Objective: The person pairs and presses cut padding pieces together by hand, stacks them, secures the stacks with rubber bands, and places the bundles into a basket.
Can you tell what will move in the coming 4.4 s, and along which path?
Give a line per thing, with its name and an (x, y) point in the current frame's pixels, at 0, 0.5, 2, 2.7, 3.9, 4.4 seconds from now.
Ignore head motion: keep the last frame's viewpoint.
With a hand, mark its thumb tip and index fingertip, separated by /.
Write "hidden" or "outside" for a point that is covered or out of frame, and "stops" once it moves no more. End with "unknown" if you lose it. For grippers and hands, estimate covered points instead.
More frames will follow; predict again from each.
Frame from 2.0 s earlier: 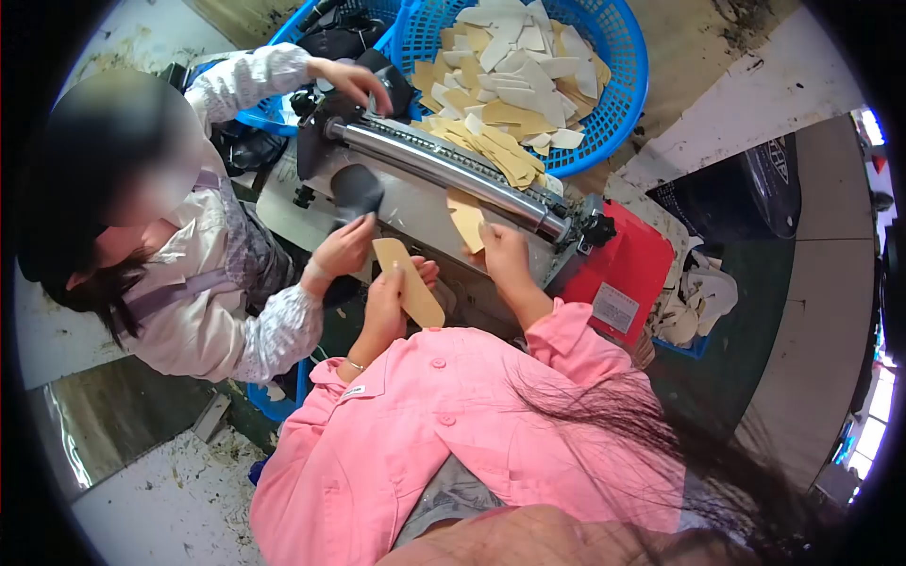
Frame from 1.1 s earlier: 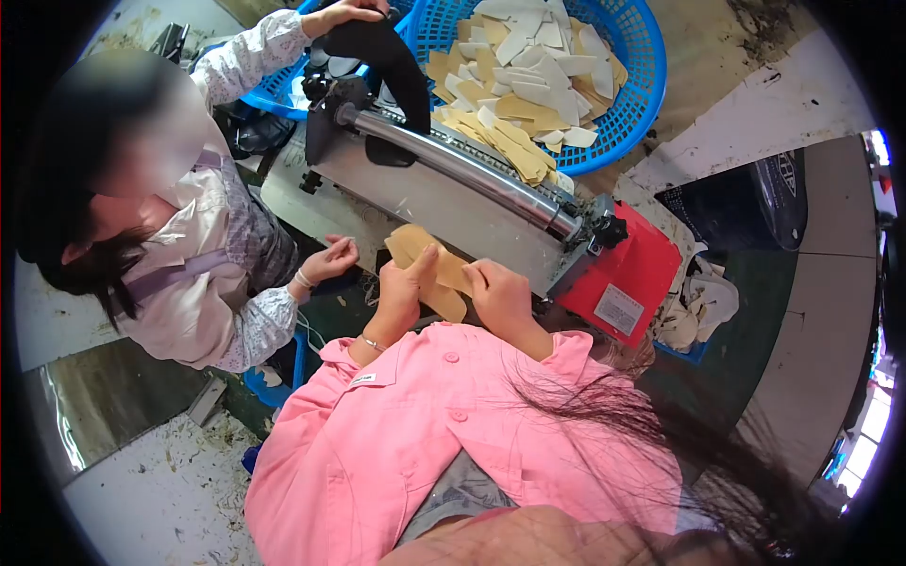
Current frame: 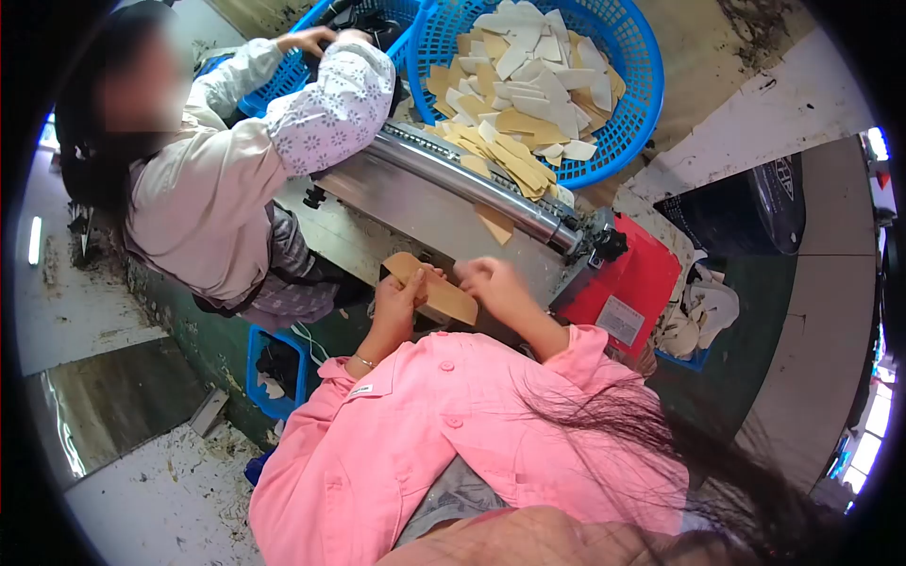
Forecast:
stack of tan padding pieces: (429, 287) (425, 277) (426, 269) hidden hidden hidden
left hand: (421, 268)/(430, 268) (413, 270)/(424, 265) (415, 252)/(419, 254) (374, 280)/(380, 281) (384, 297)/(389, 300) (415, 292)/(415, 288)
right hand: (463, 269)/(466, 275) (470, 244)/(474, 254) (448, 278)/(459, 281) (491, 229)/(511, 256) (579, 92)/(586, 62) (438, 311)/(446, 299)

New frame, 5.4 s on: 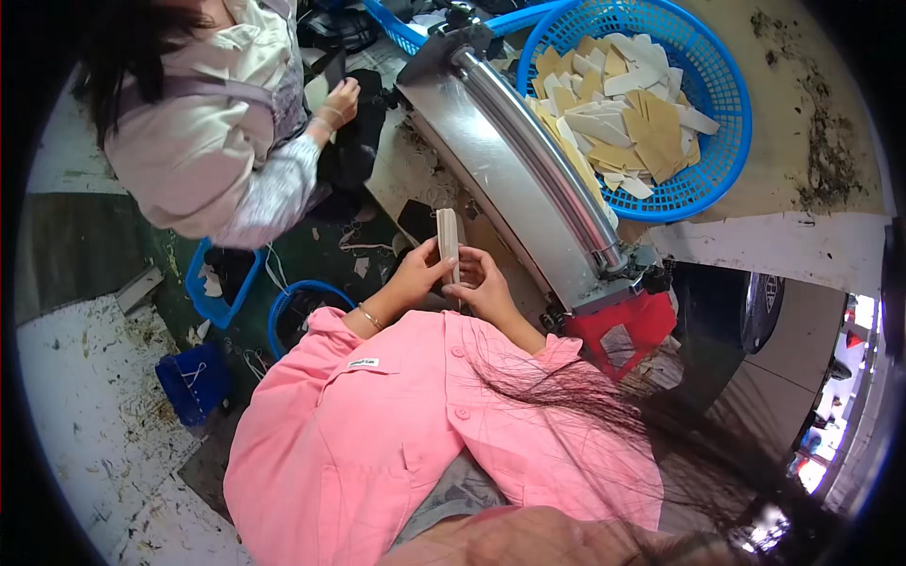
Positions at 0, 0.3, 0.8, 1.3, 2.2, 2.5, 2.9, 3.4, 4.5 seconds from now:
thick stack of tan padding pieces: (447, 248) (473, 268) (470, 264) (488, 258) (503, 267) (495, 256) (484, 239) (503, 234) (482, 244)
left hand: (453, 258)/(455, 242) (469, 273)/(475, 269) (480, 251)/(491, 246) (501, 247)/(509, 240) (508, 237)/(514, 219) (498, 240)/(500, 230) (492, 227)/(490, 219) (524, 224)/(521, 210) (494, 228)/(487, 220)
right hand: (447, 287)/(459, 252) (479, 265)/(492, 242) (572, 312)/(587, 300) (583, 314)/(589, 302) (525, 308)/(520, 297) (523, 274)/(522, 273) (549, 226)/(542, 241) (544, 248)/(538, 259) (523, 259)/(521, 265)

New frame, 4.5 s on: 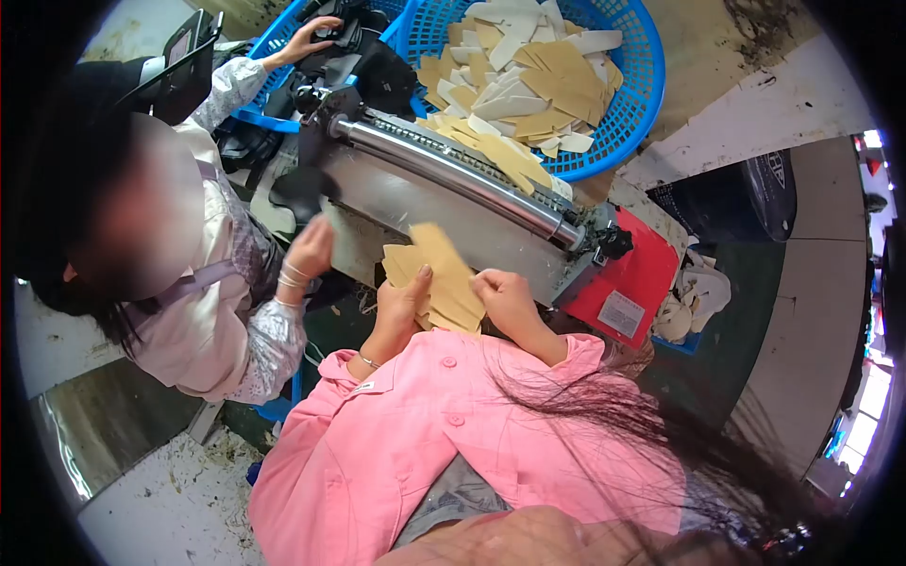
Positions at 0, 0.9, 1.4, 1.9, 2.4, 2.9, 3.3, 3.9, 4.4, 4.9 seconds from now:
tan padding piece: hidden hidden hidden hidden (440, 266) (500, 156) hidden hidden hidden hidden
tan padding piece: hidden hidden hidden hidden hidden (448, 266) (496, 203) hidden hidden hidden
left hand: (429, 270)/(425, 263) (436, 265)/(431, 265) (419, 271)/(428, 261) (429, 263)/(432, 264) (432, 263)/(432, 259) (435, 264)/(435, 260) (434, 265)/(437, 268) (420, 266)/(421, 272) (418, 270)/(436, 266) (443, 257)/(447, 259)
right hand: (471, 282)/(476, 286) (467, 297)/(472, 294) (476, 250)/(478, 267) (461, 294)/(467, 293) (460, 284)/(465, 285) (461, 281)/(469, 283) (467, 276)/(477, 279) (477, 231)/(483, 239) (484, 243)/(491, 256) (454, 297)/(465, 302)

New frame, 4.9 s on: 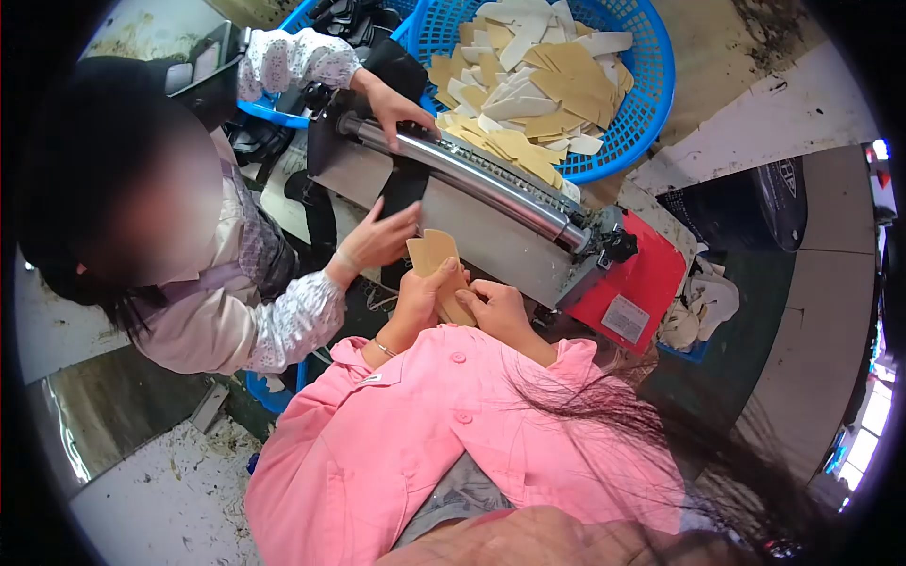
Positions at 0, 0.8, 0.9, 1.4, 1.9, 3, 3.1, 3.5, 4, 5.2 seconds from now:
thick stack of tan padding pieces: (440, 276) (447, 282) (447, 281) (424, 290) (423, 282) (423, 280) (420, 277) (425, 284) (429, 279) (428, 272)
tan padding piece: hidden hidden hidden (487, 257) (516, 162) hidden hidden hidden hidden hidden
left hand: (450, 258)/(454, 259) (455, 273)/(452, 268) (459, 275)/(455, 271) (425, 276)/(423, 270) (422, 264)/(431, 259) (428, 262)/(426, 263) (429, 255)/(430, 255) (420, 259)/(424, 261) (430, 259)/(440, 255) (427, 251)/(437, 247)
right hand: (459, 297)/(470, 302) (468, 296)/(476, 295) (466, 294)/(474, 296) (495, 268)/(501, 271) (481, 271)/(486, 274) (463, 286)/(472, 293) (468, 282)/(477, 286) (464, 286)/(474, 293) (443, 307)/(457, 301) (467, 275)/(474, 279)

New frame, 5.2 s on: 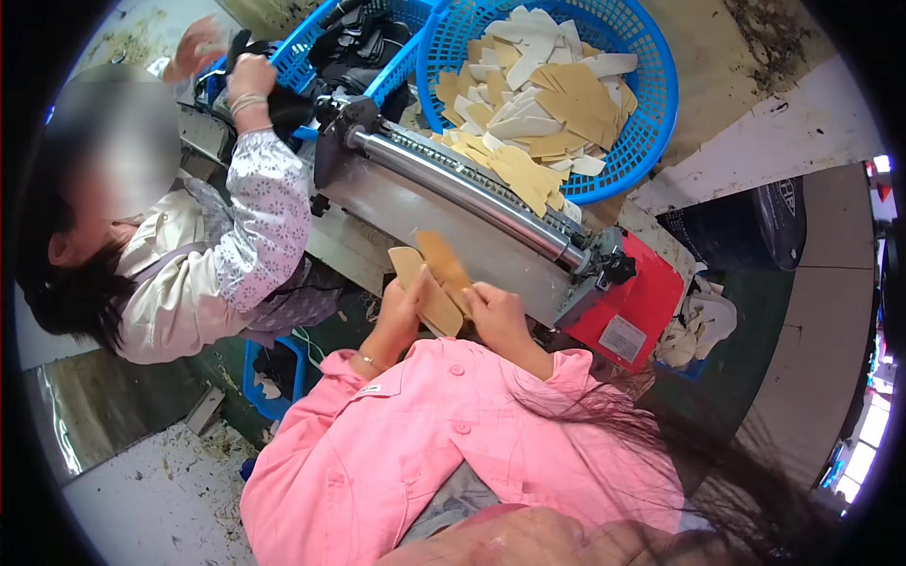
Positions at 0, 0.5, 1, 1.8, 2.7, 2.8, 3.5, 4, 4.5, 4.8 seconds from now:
left hand: (425, 270)/(436, 266) (427, 272)/(432, 269) (434, 279)/(431, 281) (415, 268)/(420, 272) (441, 280)/(438, 274) (439, 275)/(440, 269) (414, 279)/(418, 274) (423, 274)/(433, 266) (422, 280)/(423, 250) (460, 338)/(466, 267)
right hand: (464, 295)/(472, 299) (441, 309)/(454, 312) (442, 313)/(451, 318) (499, 249)/(498, 253) (467, 293)/(469, 294) (466, 297)/(469, 299) (490, 258)/(487, 269) (455, 300)/(467, 303) (470, 284)/(477, 304) (465, 297)/(448, 303)

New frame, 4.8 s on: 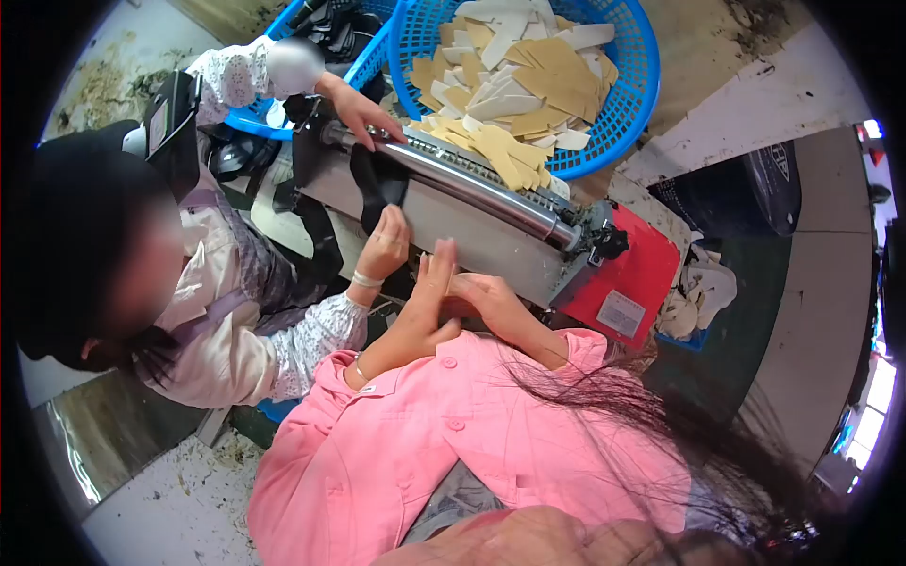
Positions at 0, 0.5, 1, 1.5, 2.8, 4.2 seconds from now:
stack of pale padding pieces: hidden (438, 288) (418, 292) (422, 313) (419, 305) (384, 366)
tan padding piece: hidden (502, 230) (518, 183) (518, 183) (551, 208) (546, 211)
left hand: (454, 322)/(452, 251) (412, 298)/(402, 252) (399, 321)/(403, 306) (422, 309)/(432, 293) (420, 301)/(428, 285) (384, 354)/(393, 336)
right hand: (455, 281)/(438, 288) (497, 231)/(481, 230) (419, 297)/(427, 298) (456, 337)/(462, 293) (562, 220)/(563, 222) (604, 338)/(611, 348)

